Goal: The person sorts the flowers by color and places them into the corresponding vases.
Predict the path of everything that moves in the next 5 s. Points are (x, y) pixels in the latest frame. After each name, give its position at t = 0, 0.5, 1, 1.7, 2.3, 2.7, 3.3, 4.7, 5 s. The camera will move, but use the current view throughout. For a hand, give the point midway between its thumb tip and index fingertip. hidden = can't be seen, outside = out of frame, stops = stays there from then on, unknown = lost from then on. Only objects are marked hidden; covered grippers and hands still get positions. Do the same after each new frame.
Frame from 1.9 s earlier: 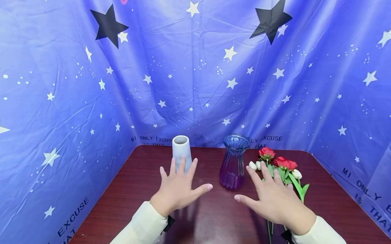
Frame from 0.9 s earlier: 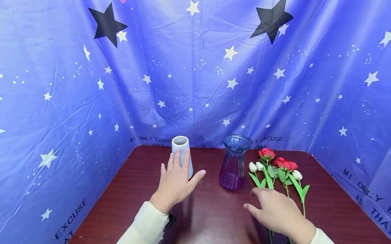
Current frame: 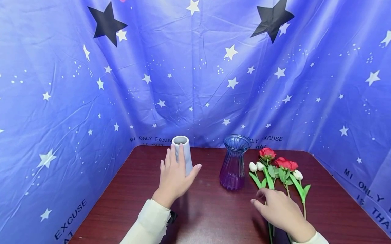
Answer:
left hand: (195, 155) (193, 152) (190, 148) (186, 143) (184, 145) (187, 147) (190, 153) stops
right hand: (259, 200) (263, 197) (265, 193) (267, 194) (266, 199) (267, 199) (270, 200) (273, 198) (274, 197)

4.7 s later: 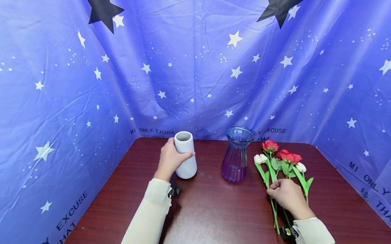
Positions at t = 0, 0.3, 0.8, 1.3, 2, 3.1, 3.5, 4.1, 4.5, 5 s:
white tulip: (269, 190) (270, 191) (272, 188) (272, 182) (275, 175) (269, 163) (265, 157) (256, 152) (249, 150) (242, 144)
right hand: (276, 192) (276, 191) (278, 190) (278, 185) (281, 177) (277, 166) (270, 161) (263, 157) (257, 155) (248, 150)

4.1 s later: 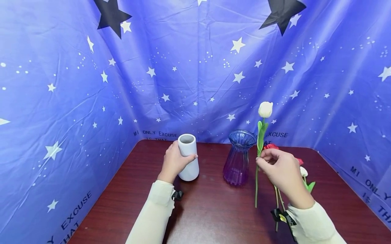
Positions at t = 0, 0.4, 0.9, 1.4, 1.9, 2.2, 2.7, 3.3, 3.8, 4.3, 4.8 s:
white tulip: (258, 155) (251, 152) (245, 146) (239, 141) (234, 136) (234, 134) (233, 128) (231, 123) (227, 118) (224, 117) (222, 114)
right hand: (265, 160) (259, 157) (251, 152) (244, 147) (239, 142) (238, 140) (237, 134) (234, 130) (229, 126) (226, 124) (224, 122)

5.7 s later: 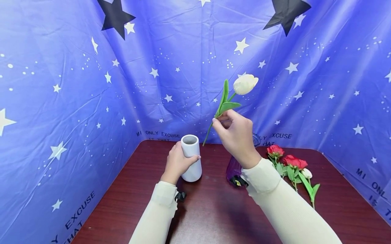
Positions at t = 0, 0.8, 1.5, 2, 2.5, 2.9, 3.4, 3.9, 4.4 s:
white tulip: (221, 110) (216, 108) (211, 111) (207, 118) (203, 124) (202, 127) (199, 131) (198, 132) (198, 135)
right hand: (221, 119) (215, 117) (212, 117) (209, 122) (207, 125) (205, 129) (202, 135) (202, 139) (202, 141)

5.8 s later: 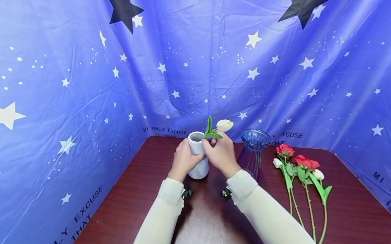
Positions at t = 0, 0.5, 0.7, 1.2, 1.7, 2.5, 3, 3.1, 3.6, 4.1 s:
right hand: (213, 142) (213, 137) (211, 138) (210, 138) (213, 138) (218, 148) (225, 152) (226, 152) (236, 156) (252, 157)

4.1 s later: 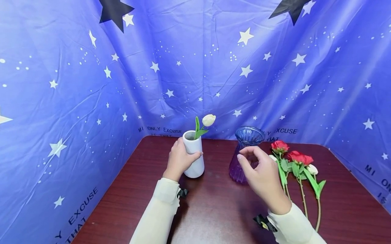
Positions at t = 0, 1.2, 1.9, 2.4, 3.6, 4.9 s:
right hand: (245, 155) (288, 153) (289, 161) (291, 166) (290, 174) (289, 182)

